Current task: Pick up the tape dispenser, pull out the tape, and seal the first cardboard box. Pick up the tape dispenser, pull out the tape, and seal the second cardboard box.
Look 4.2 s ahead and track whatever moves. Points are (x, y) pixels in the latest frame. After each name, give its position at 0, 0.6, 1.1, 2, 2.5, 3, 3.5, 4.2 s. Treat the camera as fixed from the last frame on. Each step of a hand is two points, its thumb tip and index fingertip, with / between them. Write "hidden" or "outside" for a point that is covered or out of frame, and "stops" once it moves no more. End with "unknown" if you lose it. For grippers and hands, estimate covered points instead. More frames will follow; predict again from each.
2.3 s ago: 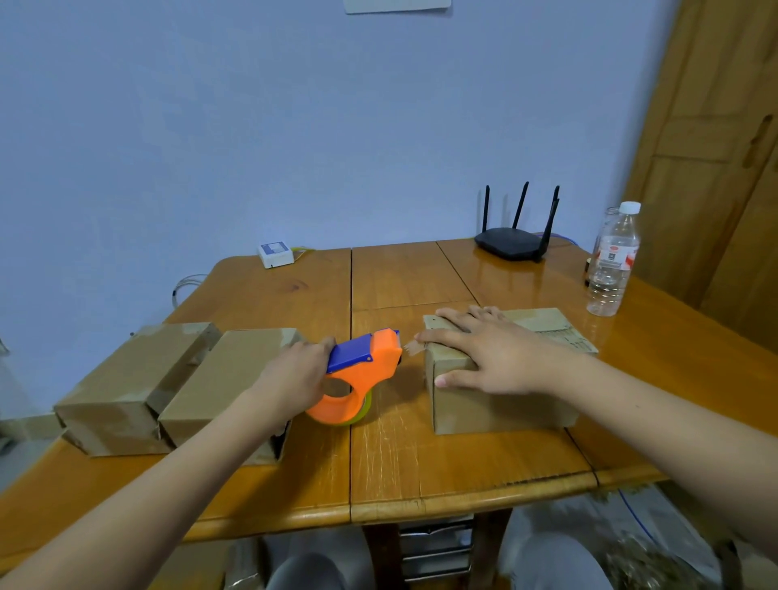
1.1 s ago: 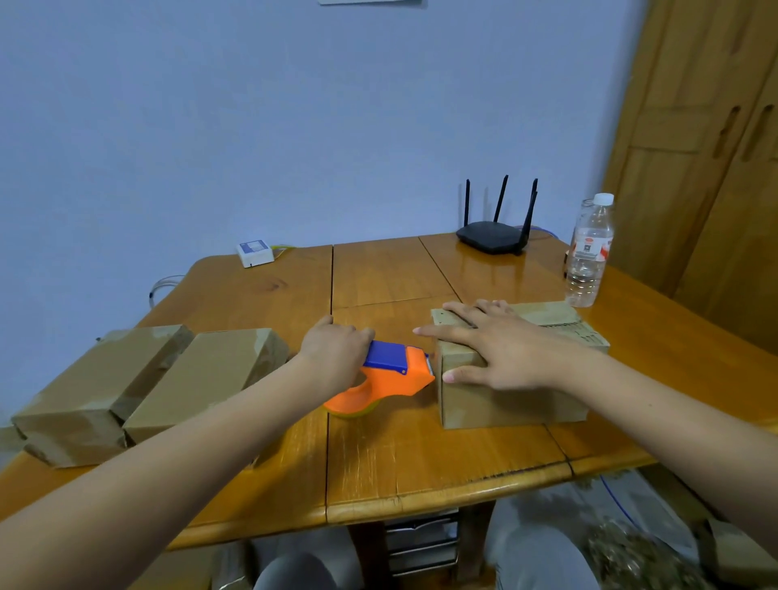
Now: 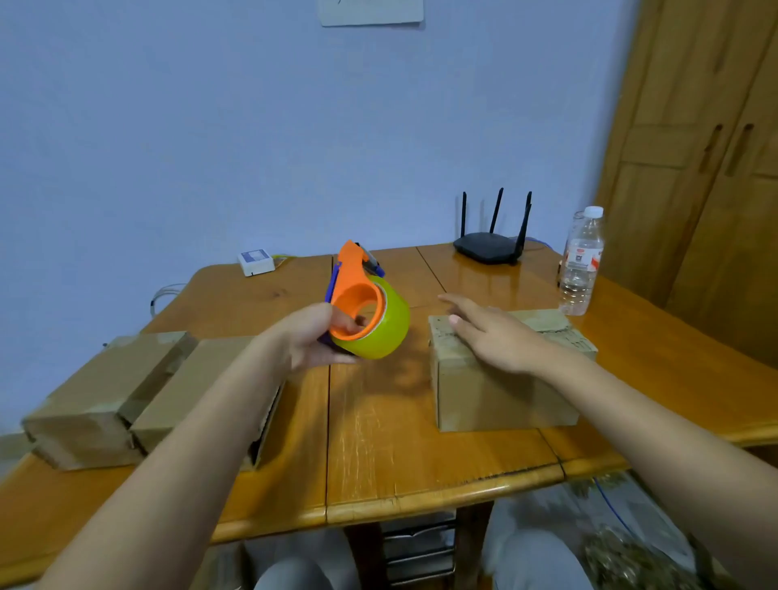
orange tape dispenser: (362, 307) (416, 357) (414, 349) (362, 282) (260, 287) (201, 340) (262, 315) (323, 335)
brown cardboard box: (507, 375) (515, 379) (506, 377) (404, 298) (393, 301) stops
brown cardboard box with tape marks: (204, 395) (204, 395) (204, 395) (204, 395) (204, 395) (215, 425) (315, 366) (431, 366)
left hand: (358, 332)/(367, 320) (417, 387)/(424, 367) (417, 381)/(420, 358) (360, 303)/(357, 290) (250, 312)/(254, 291) (179, 366)/(181, 353) (256, 343)/(265, 318) (320, 353)/(328, 332)
right hand: (450, 315)/(438, 298) (470, 314)/(450, 308) (517, 374)/(556, 332) (411, 298)/(439, 279) (367, 318)/(380, 313) (248, 383)/(279, 392) (318, 346)/(340, 357) (468, 385)/(430, 321)

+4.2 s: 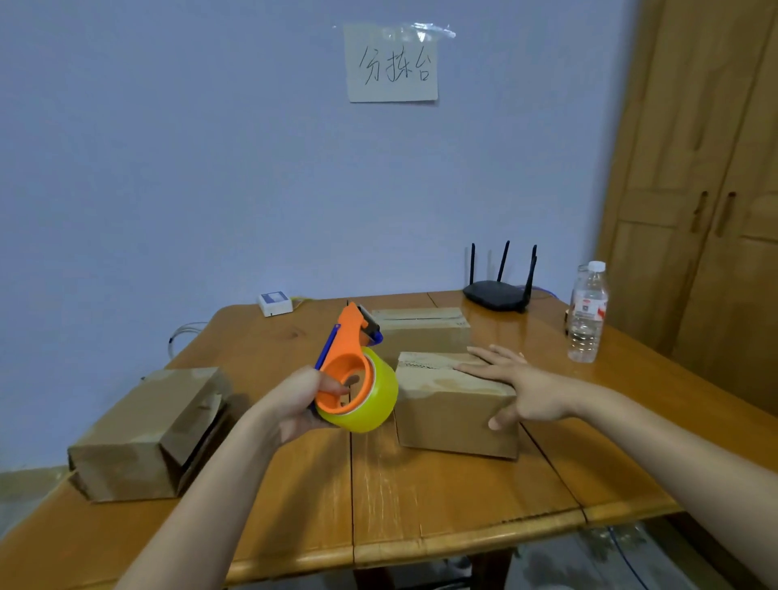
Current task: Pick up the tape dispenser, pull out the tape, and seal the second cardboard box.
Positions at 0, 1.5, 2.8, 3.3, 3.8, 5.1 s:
orange tape dispenser: (354, 373) (376, 370) hidden (325, 388) (341, 359) (364, 315)
left hand: (351, 391)/(357, 371) (373, 379)/(383, 374) unknown
right hand: (489, 426)/(452, 363) (428, 333)/(437, 322) (472, 347)/(472, 350) (482, 349)/(469, 355) (472, 347)/(474, 343) (534, 352)/(532, 351)

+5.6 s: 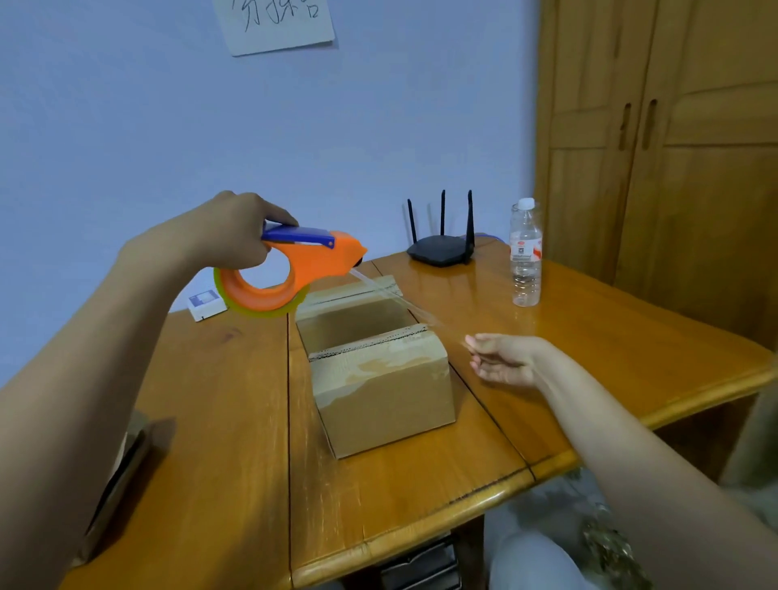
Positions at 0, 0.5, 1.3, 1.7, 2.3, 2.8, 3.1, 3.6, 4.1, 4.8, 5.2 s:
orange tape dispenser: (288, 266) (318, 246) (325, 241) (355, 235) (364, 235) (359, 236) (352, 236) (298, 271) (256, 329) (254, 349) (249, 369)
brown cardboard box with tape marks: (382, 391) (382, 391) (382, 391) (377, 392) (377, 395) (378, 394) (378, 395) (377, 396) (365, 385) (352, 396) (348, 396)
left hand: (258, 240)/(295, 221) (296, 209)/(329, 198) (301, 207)/(333, 194) (333, 199)/(364, 190) (344, 196)/(373, 184) (337, 196)/(370, 185) (327, 197)/(363, 185) (268, 238)/(312, 223) (221, 306)/(262, 277) (220, 334)/(257, 302) (212, 352)/(248, 316)
right hand: (463, 346)/(468, 341) (450, 365)/(456, 365) (471, 370)/(458, 355) (414, 356)/(442, 328) (411, 377)/(425, 349) (410, 382)/(415, 358) (413, 370)/(441, 335) (397, 346)/(423, 298) (402, 377)/(416, 315) (373, 355)/(386, 307) (351, 361)/(358, 324)

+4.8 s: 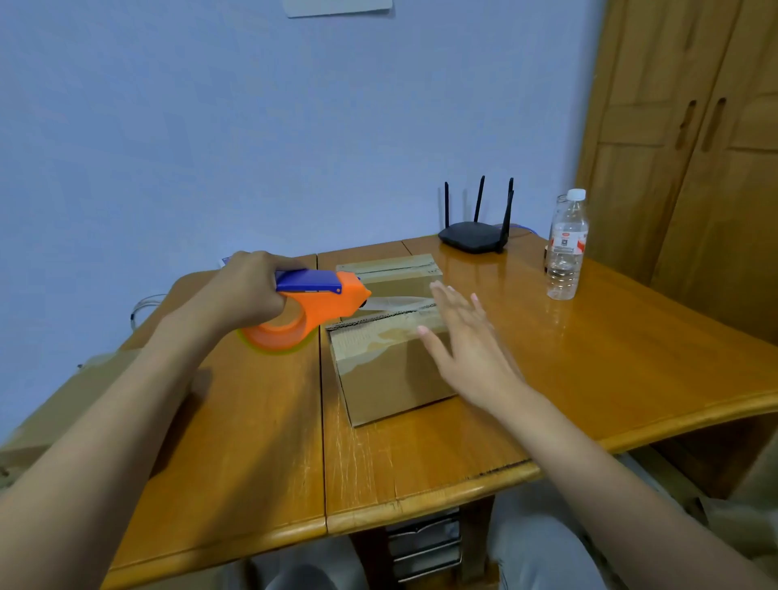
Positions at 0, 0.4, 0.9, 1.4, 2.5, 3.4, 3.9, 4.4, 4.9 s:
orange tape dispenser: (301, 308) (296, 326) (307, 346) (308, 347) (308, 348) (307, 350) (277, 375) stops
left hand: (272, 289)/(307, 263) (265, 306)/(299, 276) (281, 334)/(307, 302) (284, 339)/(309, 303) (285, 337)/(309, 305) (278, 343)/(302, 308) (238, 377)/(268, 338) (252, 385)/(273, 350) (242, 396)/(259, 362)
right hand: (419, 325)/(434, 280) (395, 329)/(401, 295) (401, 339)/(403, 320) (365, 346)/(371, 320) (393, 327)/(408, 301) (371, 358)/(378, 317) (367, 361)/(369, 318) (333, 370)/(342, 325) (336, 374)/(330, 329)

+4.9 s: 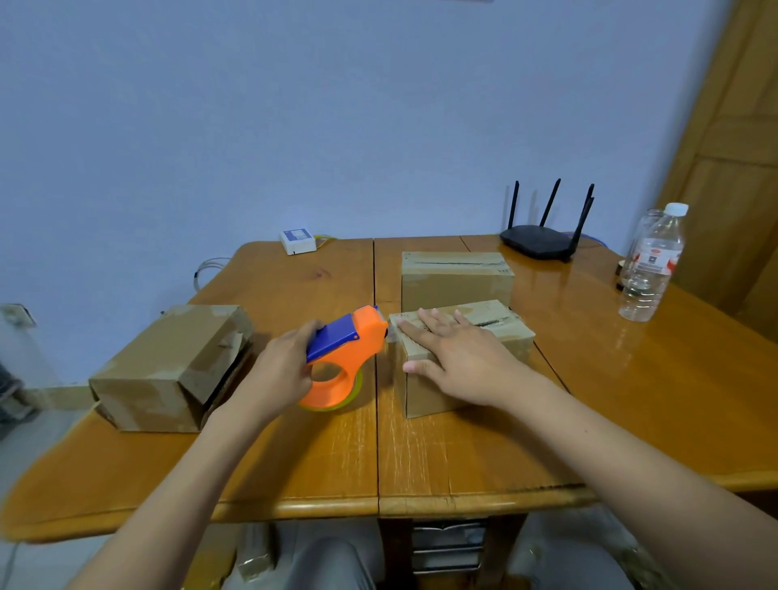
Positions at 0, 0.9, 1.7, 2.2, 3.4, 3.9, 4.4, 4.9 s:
orange tape dispenser: (340, 356) (327, 363) (309, 380) (311, 378) (307, 371) (318, 373) (330, 374) (341, 374)
left hand: (306, 365)/(326, 335) (297, 369)/(315, 341) (285, 377)/(299, 361) (286, 371)/(305, 357) (275, 365)/(303, 350) (288, 361)/(313, 349) (300, 356)/(326, 342) (314, 357)/(340, 340)
right hand: (403, 360)/(399, 314) (405, 361)/(395, 319) (403, 360)/(392, 314) (411, 361)/(390, 323) (407, 367)/(392, 315) (407, 365)/(394, 320) (406, 365)/(394, 337) (403, 365)/(395, 335)

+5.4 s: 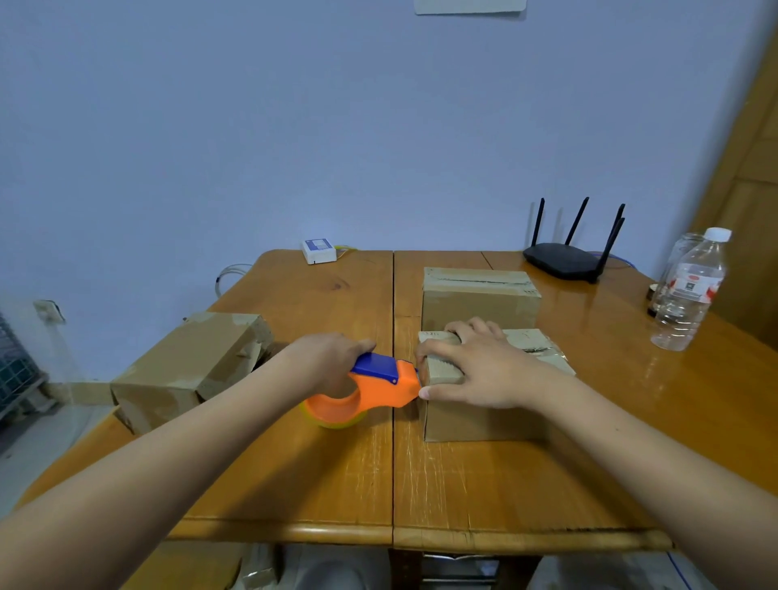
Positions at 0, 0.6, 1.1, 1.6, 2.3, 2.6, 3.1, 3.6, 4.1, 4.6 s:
orange tape dispenser: (362, 388) (322, 360) (395, 349) (393, 364) (328, 349) (360, 364) (370, 355) (378, 343) (374, 340) (353, 332)
brown cardboard box with tape marks: (490, 387) (487, 387) (489, 390) (490, 391) (499, 379) (487, 381) (490, 409) (503, 391) (515, 389) (494, 396)
left hand: (342, 368)/(372, 350) (306, 366)/(319, 349) (396, 376)/(405, 359) (399, 388)/(403, 373) (331, 380)/(337, 349) (364, 393)/(372, 373) (371, 384)/(374, 353) (387, 376)/(386, 343) (376, 368)/(373, 332) (354, 358)/(358, 324)
right hand: (420, 390)/(416, 357) (447, 325)/(435, 319) (478, 341)/(489, 321) (469, 342)/(475, 315) (476, 328)/(485, 328) (488, 322)/(488, 359) (461, 312)/(485, 345) (474, 379)/(499, 318) (484, 389)/(502, 326) (492, 400)/(461, 329)

